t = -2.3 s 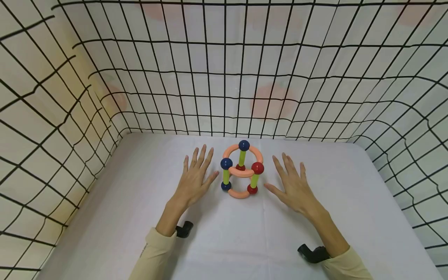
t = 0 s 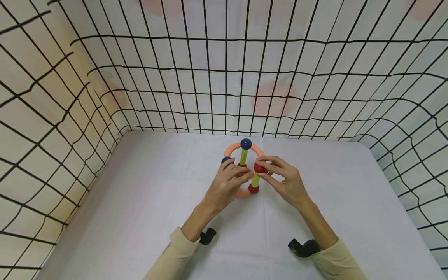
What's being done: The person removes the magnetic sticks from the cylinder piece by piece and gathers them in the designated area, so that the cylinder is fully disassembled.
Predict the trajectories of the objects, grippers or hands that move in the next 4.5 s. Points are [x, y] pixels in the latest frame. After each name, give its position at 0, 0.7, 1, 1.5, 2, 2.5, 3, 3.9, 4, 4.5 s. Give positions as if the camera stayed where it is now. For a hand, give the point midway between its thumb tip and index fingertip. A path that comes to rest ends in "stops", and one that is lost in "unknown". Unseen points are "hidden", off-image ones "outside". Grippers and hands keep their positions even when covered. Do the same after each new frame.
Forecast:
left hand: [252, 177] [250, 178] [247, 175] [243, 173] [241, 172] [238, 172] [238, 172] [233, 167] stops
right hand: [261, 171] [260, 171] [260, 171] [260, 171] [260, 171] [260, 171] [260, 170] [245, 176] [241, 177] [236, 176]

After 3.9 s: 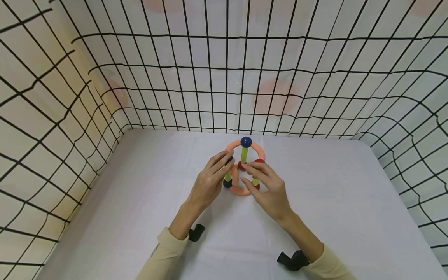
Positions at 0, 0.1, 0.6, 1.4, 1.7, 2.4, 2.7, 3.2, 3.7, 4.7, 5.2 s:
curved orange magnetic stick: [235, 175] [235, 175] [235, 175] [233, 178] [238, 178] [292, 158] [298, 166] [299, 170] stops
left hand: [234, 165] [234, 166] [233, 165] [232, 163] [233, 163] [234, 162] [233, 162] [232, 161] [231, 161] [226, 170] [234, 180]
right hand: [246, 174] [242, 175] [237, 174] [236, 180] [243, 181] [295, 158] [298, 163] [299, 167] [301, 167] [272, 173] [258, 186]

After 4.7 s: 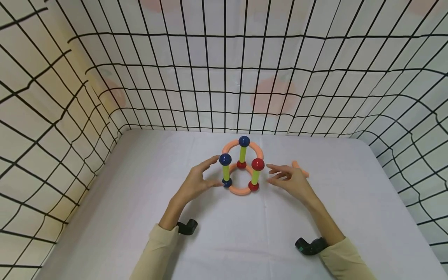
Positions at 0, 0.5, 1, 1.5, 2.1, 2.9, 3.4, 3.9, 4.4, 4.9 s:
dark blue magnetic ball: [225, 159] [225, 159] [226, 161] [229, 166] [232, 168] [243, 175] [249, 175] stops
straight lime-green magnetic stick: [226, 173] [226, 173] [227, 174] [231, 179] [233, 182] [243, 187] [249, 188] stops
left hand: [225, 169] [233, 179] [231, 182] [232, 186] [235, 190] [242, 195] [247, 198] [238, 190] [239, 171] [246, 171]
right hand: [271, 173] [257, 186] [257, 185] [260, 184] [263, 181] [264, 175] [265, 172] [271, 168] [266, 165] [251, 177]

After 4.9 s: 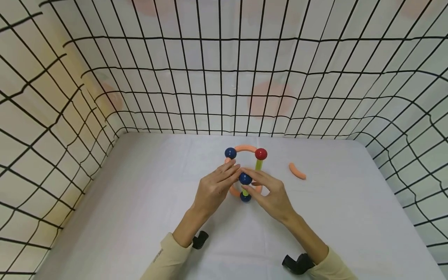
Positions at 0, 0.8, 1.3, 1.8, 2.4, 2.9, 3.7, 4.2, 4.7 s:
dark blue magnetic ball: [245, 178] [245, 179] [245, 179] [246, 178] [245, 179] [245, 179] [249, 177] [252, 177] [254, 175]
left hand: [241, 174] [241, 175] [241, 176] [240, 176] [241, 173] [237, 169] [246, 177] [252, 182] [254, 179]
right hand: [246, 180] [247, 181] [247, 180] [248, 180] [247, 181] [247, 181] [250, 178] [252, 178] [258, 175]

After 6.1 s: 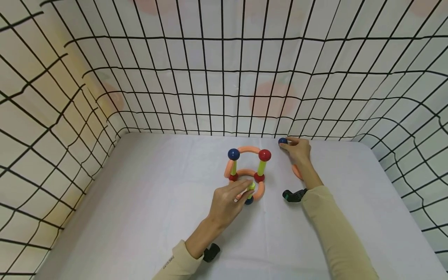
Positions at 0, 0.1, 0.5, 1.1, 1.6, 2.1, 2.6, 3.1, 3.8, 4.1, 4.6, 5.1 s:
straight lime-green magnetic stick: [250, 190] [250, 190] [251, 190] [251, 190] [251, 191] [254, 192] [259, 197] [262, 198] [263, 201] [276, 192] [316, 176] [337, 177]
left hand: [257, 187] [257, 187] [256, 188] [255, 189] [254, 193] [253, 196] stops
right hand: [286, 141] [286, 141] [291, 139] [268, 173] [256, 188] [258, 190] [258, 198] [262, 201] [264, 200] [278, 193] [318, 175] [340, 174]

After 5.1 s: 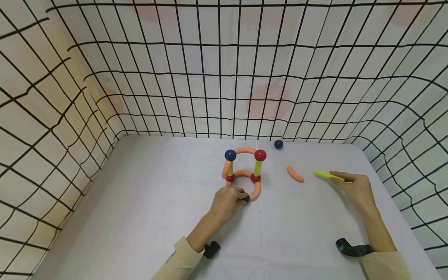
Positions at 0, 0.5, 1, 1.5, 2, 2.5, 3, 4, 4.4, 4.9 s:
left hand: [250, 198] [249, 198] [250, 198] [249, 198] [222, 183] [235, 176] [235, 179] [232, 193] stops
right hand: [332, 174] [332, 174] [329, 173] [323, 167] [285, 180] [250, 194] [247, 197] [261, 190] [261, 185] [262, 180]

